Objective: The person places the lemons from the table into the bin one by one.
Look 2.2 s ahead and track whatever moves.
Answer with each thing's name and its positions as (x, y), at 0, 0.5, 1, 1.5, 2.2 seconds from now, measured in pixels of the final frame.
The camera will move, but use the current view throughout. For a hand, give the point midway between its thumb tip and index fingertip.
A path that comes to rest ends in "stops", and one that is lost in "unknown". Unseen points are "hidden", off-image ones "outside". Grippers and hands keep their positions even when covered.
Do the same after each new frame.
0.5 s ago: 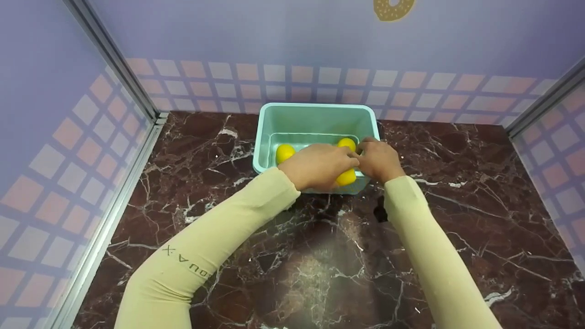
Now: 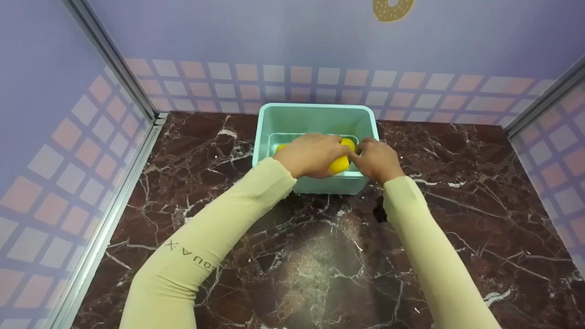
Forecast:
yellow lemon: (337, 164) (337, 154) (331, 147) (329, 142) (318, 151)
left hand: (335, 162) (333, 155) (326, 147) (325, 142) unknown

